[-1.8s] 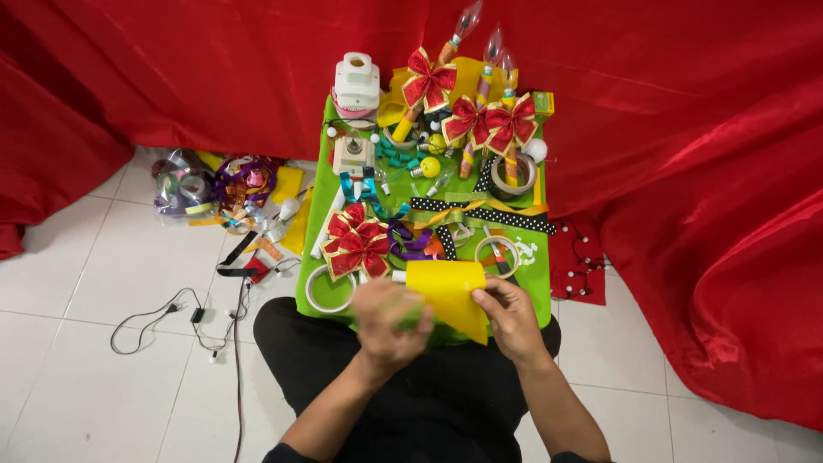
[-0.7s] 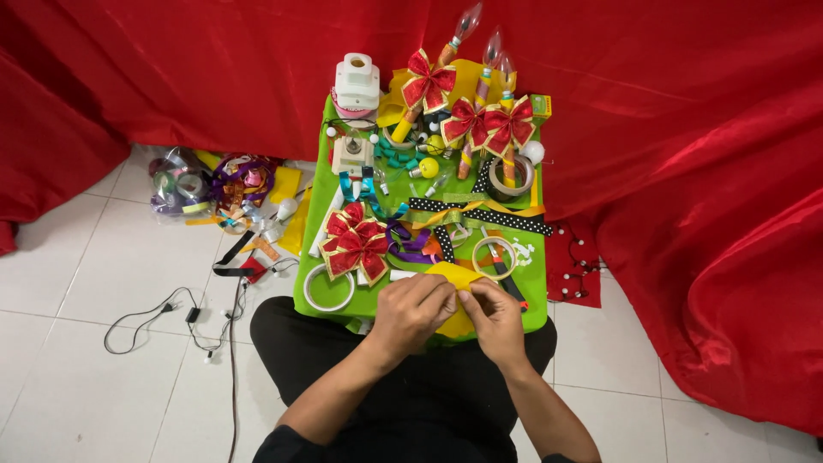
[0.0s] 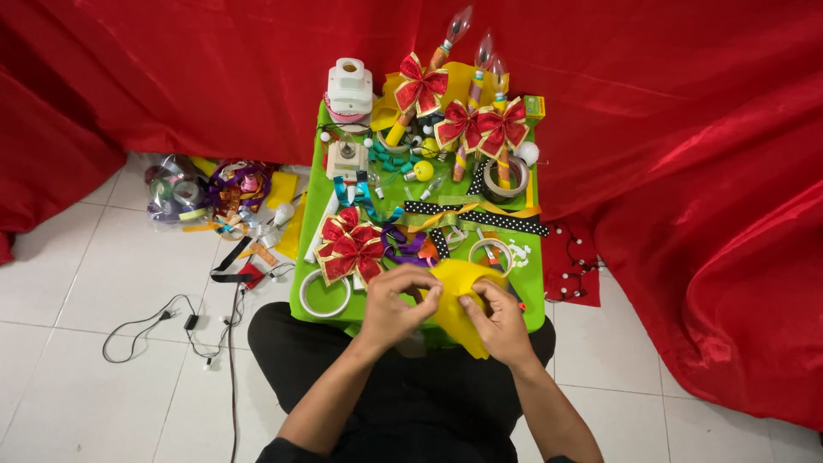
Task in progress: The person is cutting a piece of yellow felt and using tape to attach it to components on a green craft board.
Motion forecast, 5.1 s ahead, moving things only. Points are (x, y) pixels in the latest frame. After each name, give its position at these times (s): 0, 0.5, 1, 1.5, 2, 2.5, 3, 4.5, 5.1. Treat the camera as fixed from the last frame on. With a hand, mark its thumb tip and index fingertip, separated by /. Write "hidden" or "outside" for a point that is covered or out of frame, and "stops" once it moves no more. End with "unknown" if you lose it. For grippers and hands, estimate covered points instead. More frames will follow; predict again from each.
yellow felt piece: (460, 298) (469, 316) (463, 297) (472, 318) (460, 313) (460, 306) (422, 316) (392, 306) (407, 306)
black and orange utility knife: (504, 280) (504, 280) (504, 280) (504, 280) (504, 280) (504, 280) (504, 280) (530, 282) (508, 306)
left hand: (439, 291)/(439, 286) (452, 298)/(455, 299) (455, 289)/(455, 291) (451, 293)/(455, 297) (458, 305)/(456, 292) (421, 318)/(393, 288) (427, 331)/(423, 316) (392, 299)/(388, 288) (407, 304)/(406, 282)
right hand: (464, 300)/(465, 308) (467, 301)/(460, 306) (462, 301)/(459, 301) (464, 301)/(463, 304) (467, 300)/(459, 300) (489, 298)/(490, 280) (447, 321)/(452, 303) (549, 309)/(550, 285) (539, 315)/(533, 287)

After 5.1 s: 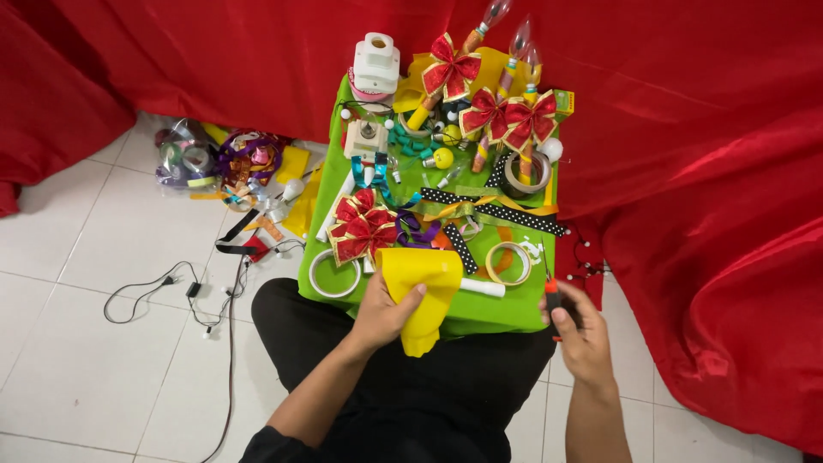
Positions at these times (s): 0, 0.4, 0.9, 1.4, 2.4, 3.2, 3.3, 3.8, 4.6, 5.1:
yellow felt piece: (422, 293) (431, 304) (429, 310) (429, 310) (431, 310) (435, 309) (435, 309) (434, 301) (425, 306) (420, 287)
black and orange utility knife: (553, 301) (529, 336) (502, 325) (500, 327) (501, 324) (507, 320) (507, 320) (510, 320) (492, 248) (512, 269)
left hand: (422, 291)/(423, 269) (431, 307)/(432, 285) (428, 309)/(425, 288) (429, 309)/(426, 289) (431, 311)/(428, 291) (434, 311)/(432, 293) (435, 311)/(435, 294) (432, 307)/(431, 287) (421, 303)/(414, 293) (427, 293)/(419, 270)
right hand: (554, 312)/(550, 285) (524, 341)/(511, 307) (503, 331)/(496, 308) (503, 335)/(496, 311) (504, 333)/(496, 308) (508, 331)/(499, 306) (508, 331)/(501, 306) (502, 331)/(498, 308) (498, 257)/(499, 249) (457, 277)/(461, 268)

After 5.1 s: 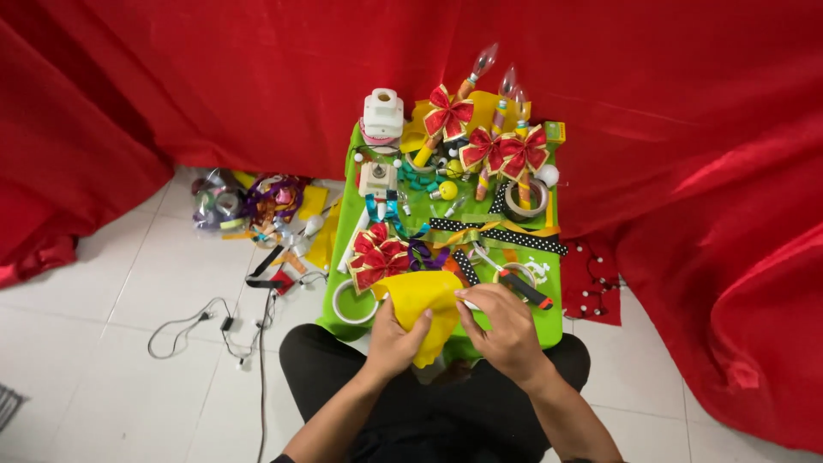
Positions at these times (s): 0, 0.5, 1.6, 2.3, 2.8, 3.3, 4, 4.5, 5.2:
yellow felt piece: (426, 309) (420, 307) (452, 320) (446, 315) (450, 317) (448, 310) (447, 313) (447, 311) (450, 318)
left hand: (432, 315)/(426, 293) (428, 318)/(432, 296) (457, 340)/(460, 331) (460, 337)/(461, 322) (466, 334)/(464, 310) (470, 328)/(448, 334) (463, 333)/(462, 321) (465, 327)/(454, 327) (476, 330)/(442, 347)
right hand: (456, 300)/(459, 291) (447, 294)/(445, 288) (493, 328)/(505, 339) (482, 325)/(507, 324) (488, 335)/(509, 329) (485, 325)/(490, 338) (486, 326)/(506, 353) (479, 331)/(496, 348) (487, 326)/(504, 358)

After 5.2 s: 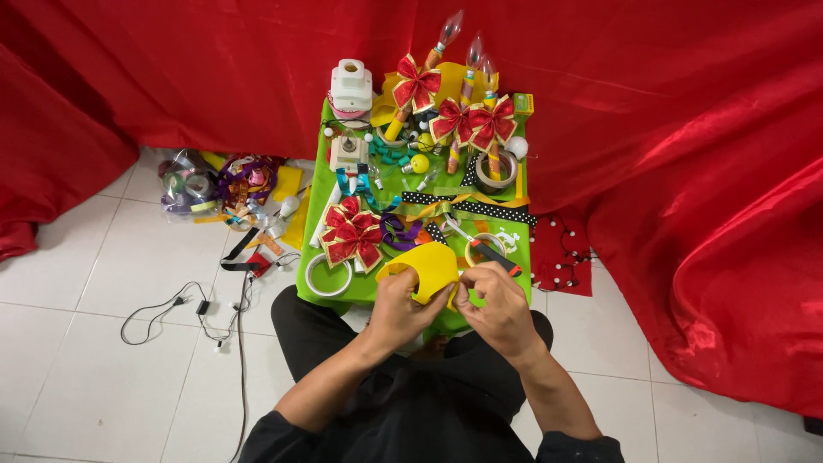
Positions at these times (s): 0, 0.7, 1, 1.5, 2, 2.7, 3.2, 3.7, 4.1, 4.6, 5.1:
yellow felt piece: (426, 270) (428, 266) (430, 267) (432, 270) (432, 269) (431, 268) (432, 269) (433, 272) (409, 271) stops
left hand: (452, 279)/(421, 299) (441, 284)/(437, 268) (446, 286)/(440, 272) (448, 288)/(441, 278) (449, 290)/(440, 286) (443, 289)/(437, 279) (446, 289)/(438, 284) (445, 290)/(442, 276) (423, 289)/(415, 267) stops
right hand: (462, 274)/(480, 300) (465, 279)/(473, 282) (463, 276)/(472, 283) (463, 277)/(479, 293) (465, 277)/(486, 301) (462, 283)/(474, 284) (463, 279)/(474, 283) (491, 264)/(500, 274) (505, 268)/(512, 263) (523, 261)/(527, 249) (532, 252)/(539, 241)

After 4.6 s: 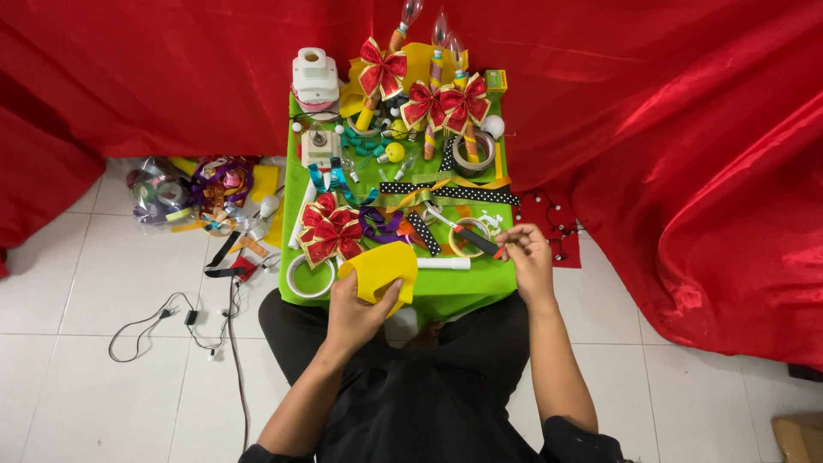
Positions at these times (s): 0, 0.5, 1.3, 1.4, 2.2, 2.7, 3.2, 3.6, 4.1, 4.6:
yellow felt piece: (385, 271) (385, 271) (377, 273) (377, 273) (377, 274) (379, 274) (408, 298) (451, 252) (443, 258) (440, 261)
left hand: (398, 284)/(389, 263) (402, 285)/(393, 262) (392, 286)/(381, 265) (392, 286)/(381, 265) (394, 286)/(384, 265) (395, 287)/(386, 264) (415, 296)/(411, 275) (404, 304)/(410, 284) (382, 284)/(387, 270) (374, 278)/(381, 272)
right hand: (508, 246)/(511, 233) (516, 235)/(522, 224) (515, 224)/(521, 214) (515, 224)/(521, 214) (507, 221)/(509, 208) (503, 219)/(509, 208) (468, 261)/(433, 263) (498, 240)/(486, 233) (502, 255)/(495, 245) (502, 266)/(492, 257)

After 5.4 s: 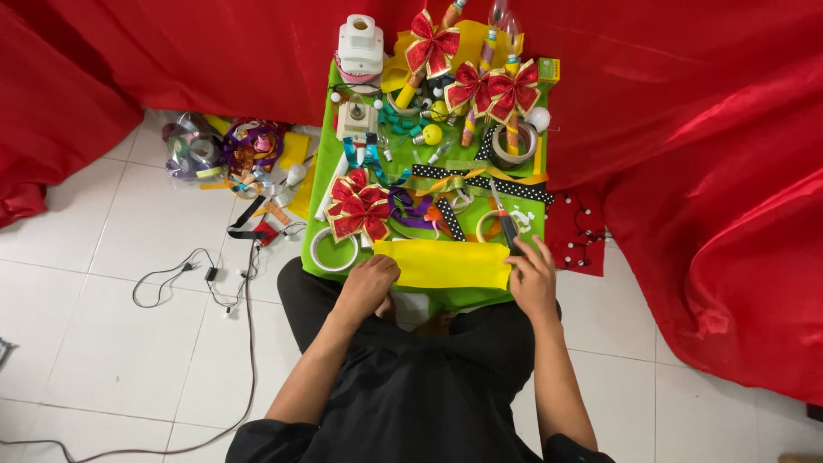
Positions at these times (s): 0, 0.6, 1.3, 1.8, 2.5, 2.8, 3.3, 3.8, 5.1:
black and orange utility knife: (508, 226) (508, 226) (508, 226) (508, 226) (508, 226) (508, 226) (479, 231) (487, 237) (487, 237)
white plastic tube: (478, 250) (478, 250) (428, 247) (440, 244) (440, 251) (437, 261) stops
thin white tape roll: (495, 228) (495, 228) (495, 228) (495, 228) (495, 228) (495, 228) (495, 228) (484, 238) (457, 281)
left hand: (389, 277)/(394, 277) (400, 295)/(414, 269) (406, 300)/(418, 276) (410, 296)/(420, 271) (409, 290)/(415, 267) (423, 290)/(428, 280) (398, 420)/(416, 416) (401, 414)/(411, 415) (432, 301)/(448, 284)
right hand: (517, 264)/(506, 264) (472, 245)/(464, 240) (457, 255)/(458, 248) (471, 261)/(470, 251) (460, 262)/(460, 253) (489, 236)/(490, 230) (503, 237)/(507, 223) (473, 241)/(476, 229) (500, 275)/(472, 240)

